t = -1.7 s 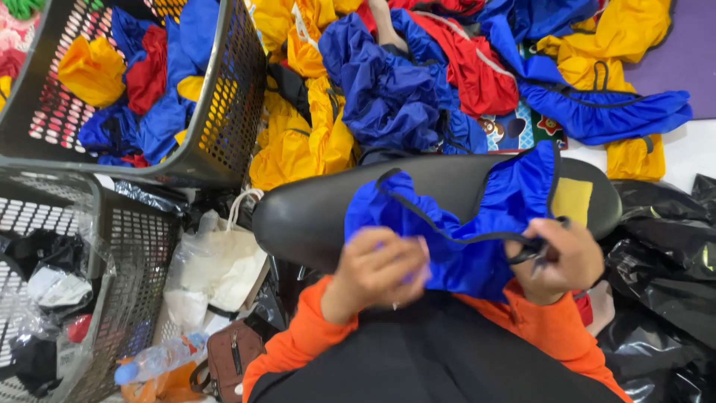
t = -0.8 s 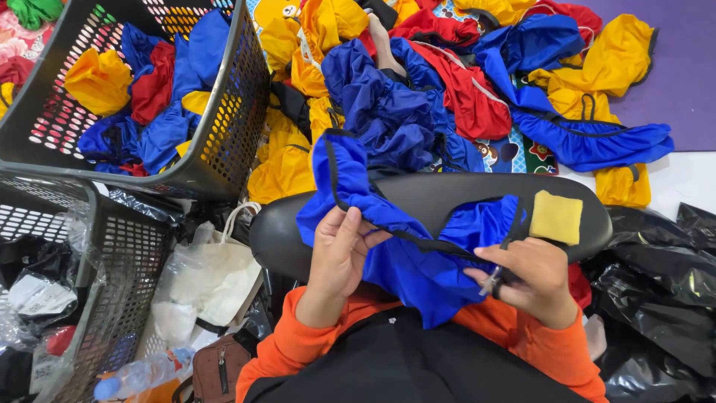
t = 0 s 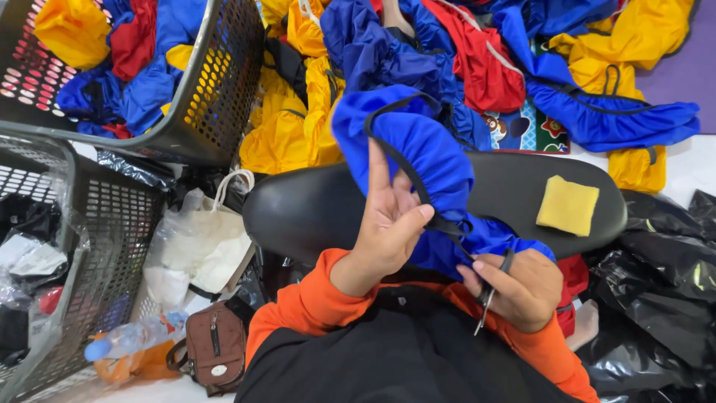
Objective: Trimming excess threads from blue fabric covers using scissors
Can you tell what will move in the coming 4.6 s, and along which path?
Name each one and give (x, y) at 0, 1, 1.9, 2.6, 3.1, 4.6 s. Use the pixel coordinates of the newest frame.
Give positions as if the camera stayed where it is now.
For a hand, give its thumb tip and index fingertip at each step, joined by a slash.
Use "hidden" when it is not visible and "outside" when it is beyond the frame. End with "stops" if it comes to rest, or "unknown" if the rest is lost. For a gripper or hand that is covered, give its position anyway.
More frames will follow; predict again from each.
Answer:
black-handled scissors: (492, 291) (483, 287) (466, 285) (462, 284) (468, 293) (479, 246)
left hand: (432, 205)/(377, 133) (445, 241)/(410, 155) (441, 254)/(409, 169) (439, 254)/(405, 171) (434, 247)/(405, 157) (436, 242)/(400, 161)
right hand: (462, 266)/(479, 268) (504, 306)/(446, 320) (482, 300)/(444, 319) (479, 296)/(445, 317) (485, 323)/(439, 316) (449, 248)/(485, 229)

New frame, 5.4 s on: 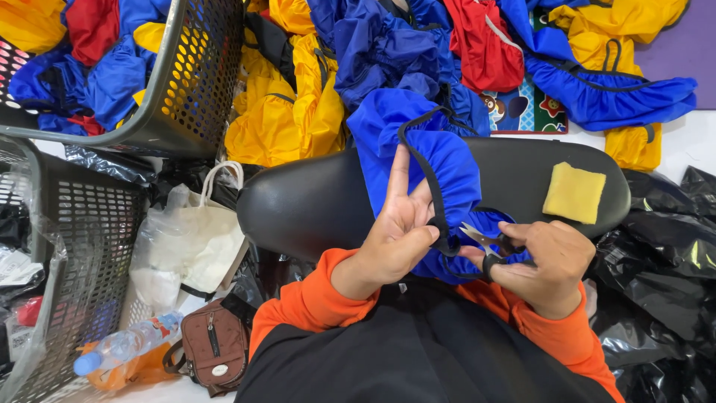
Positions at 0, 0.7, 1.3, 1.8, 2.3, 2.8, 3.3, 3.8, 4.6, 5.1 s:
black-handled scissors: (490, 244) (476, 246) (477, 245) (479, 243) (484, 245) (489, 242) (482, 246) (473, 244) (474, 238) (485, 241)
left hand: (440, 228)/(403, 142) (449, 233)/(401, 147) (448, 233)/(405, 148) (450, 232)/(403, 147) (453, 231)/(407, 148) (448, 214)/(409, 143) (450, 229)/(414, 146) (451, 230)/(410, 146) stops
right hand: (459, 251)/(505, 230) (464, 247)/(500, 231) (465, 246)/(501, 232) (474, 237)/(500, 233) (463, 251)/(505, 232) (467, 246)/(506, 227) (466, 250)/(504, 234) (501, 253)/(495, 230) (502, 247)/(494, 225) (478, 236)/(501, 224)

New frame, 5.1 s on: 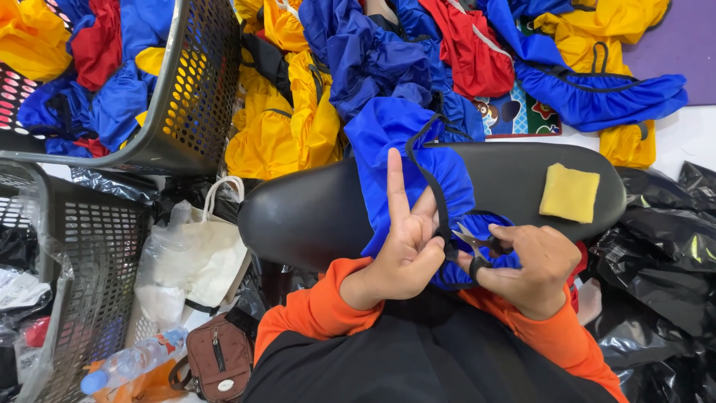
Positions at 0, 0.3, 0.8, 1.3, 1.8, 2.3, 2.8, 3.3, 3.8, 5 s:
blue fabric cover with black trim: (430, 186) (430, 186) (429, 186) (429, 187) (427, 187) (425, 187) (426, 186) (413, 215) (406, 209) (409, 208)
black-handled scissors: (478, 245) (475, 242) (480, 239) (475, 251) (467, 248) (466, 247) (462, 244) (534, 236) (548, 247) (610, 303)
left hand: (445, 240)/(390, 155) (446, 242)/(393, 153) (445, 241)/(393, 153) (440, 240)/(393, 152) (439, 240)/(391, 151) (440, 238)/(387, 151) (440, 239)/(390, 153) (382, 219)/(373, 164) (348, 213)/(345, 173) (360, 205)/(344, 210)
right hand: (471, 240)/(492, 228) (483, 238)/(492, 226) (472, 232)/(499, 224) (463, 247)/(492, 234) (477, 246)/(484, 233) (478, 246)/(482, 232) (487, 250)/(476, 229) (508, 248)/(548, 229) (553, 268)/(568, 265) (600, 314)/(621, 300)

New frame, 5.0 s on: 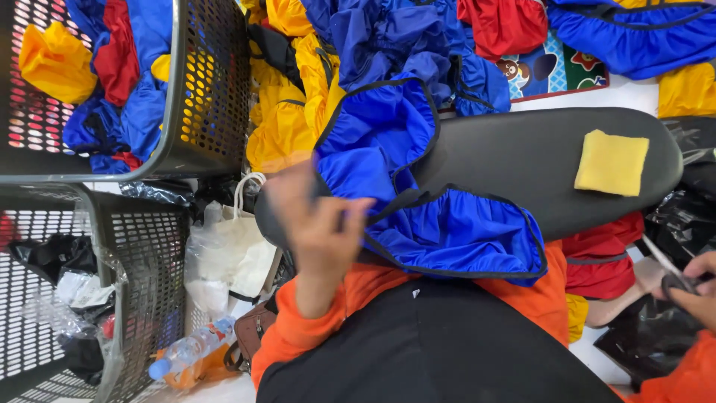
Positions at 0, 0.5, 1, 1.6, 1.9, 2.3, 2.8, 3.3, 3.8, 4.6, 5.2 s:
blue fabric cover with black trim: (420, 196) (440, 187) (465, 136) (450, 95) (443, 86) (445, 87) (446, 91) stops
black-handled scissors: (671, 274) (527, 144) (524, 92) (486, 129) (471, 116) (469, 117) (467, 119) (464, 119) (464, 120) (573, 79) (471, 108)
left hand: (367, 198)/(351, 204) (454, 170)/(448, 171) (458, 109)/(460, 101) (448, 90)/(455, 84) (445, 95)/(445, 86) (446, 93)/(448, 87) (450, 98)/(453, 88) (449, 101)/(452, 92) (446, 98)/(452, 88) (445, 91)/(439, 97) (436, 95)/(442, 95)
right hand: (658, 287)/(684, 271) (513, 174)/(520, 130) (522, 114)/(509, 86) (477, 149)/(472, 126) (458, 130)/(471, 106) (466, 126)/(476, 104) (462, 127)/(474, 106) (459, 127)/(471, 109) (461, 130)/(469, 110) (568, 88)/(549, 84) (456, 129)/(469, 107)

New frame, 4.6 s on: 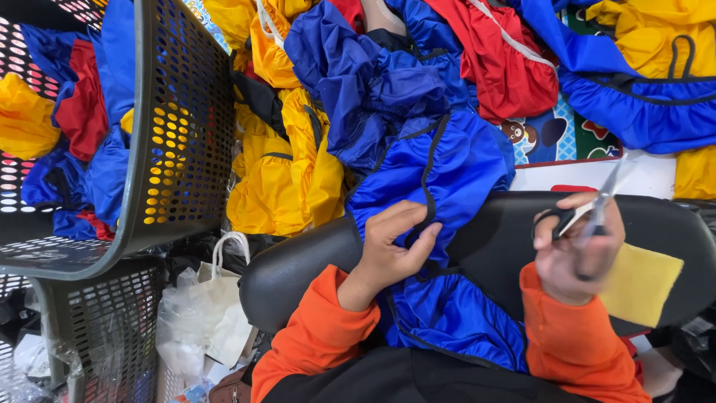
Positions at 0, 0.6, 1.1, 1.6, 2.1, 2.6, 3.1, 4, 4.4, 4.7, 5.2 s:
black-handled scissors: (587, 222) (469, 238) (529, 236) (483, 271) (475, 272) (487, 267) (475, 273) (461, 242) (458, 241) stops
left hand: (439, 222)/(431, 225) (429, 223)/(435, 223) (419, 217)/(416, 237) (404, 221)/(425, 235) (419, 229)/(435, 234) (422, 232)/(437, 236) (422, 231)/(437, 234) (415, 229)/(435, 224) (414, 228)/(437, 220) stops
right hand: (583, 240)/(559, 213) (450, 260)/(466, 234) (511, 269)/(492, 245) (492, 300)/(462, 286) (480, 301)/(456, 288) (498, 299)/(463, 286) (481, 301)/(458, 287) (460, 256)/(465, 231) (456, 253)/(465, 226) (456, 254)/(464, 227) (462, 253)/(460, 228)

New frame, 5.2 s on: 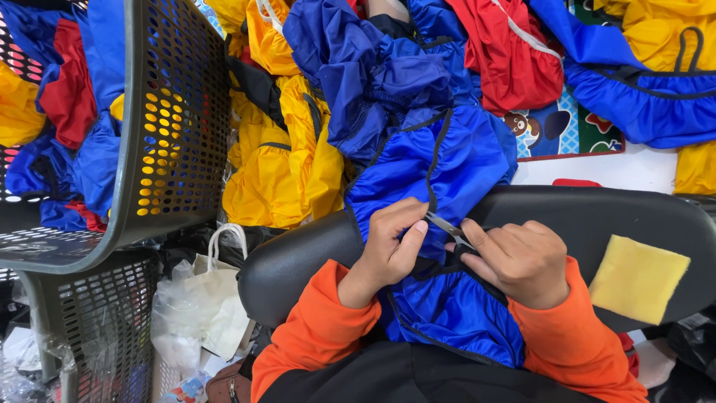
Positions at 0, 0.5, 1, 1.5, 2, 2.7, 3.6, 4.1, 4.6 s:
black-handled scissors: (459, 236) (469, 241) (561, 218) (517, 239) (474, 261) (461, 232) (463, 229) (499, 240) (470, 261)
left hand: (420, 219)/(440, 213) (448, 226)/(439, 218) (426, 204)/(410, 235) (436, 211)/(437, 229) (411, 202)/(414, 238) (427, 215)/(419, 242) (427, 215)/(434, 233) (404, 198)/(427, 218) (422, 217)/(441, 185)
right hand: (466, 248)/(464, 223) (465, 258)/(469, 225) (514, 228)/(531, 195) (469, 232)/(495, 217) (451, 281)/(449, 246) (453, 239)/(463, 220) (471, 234)/(469, 217) (463, 241)/(479, 222) (443, 274)/(458, 250)

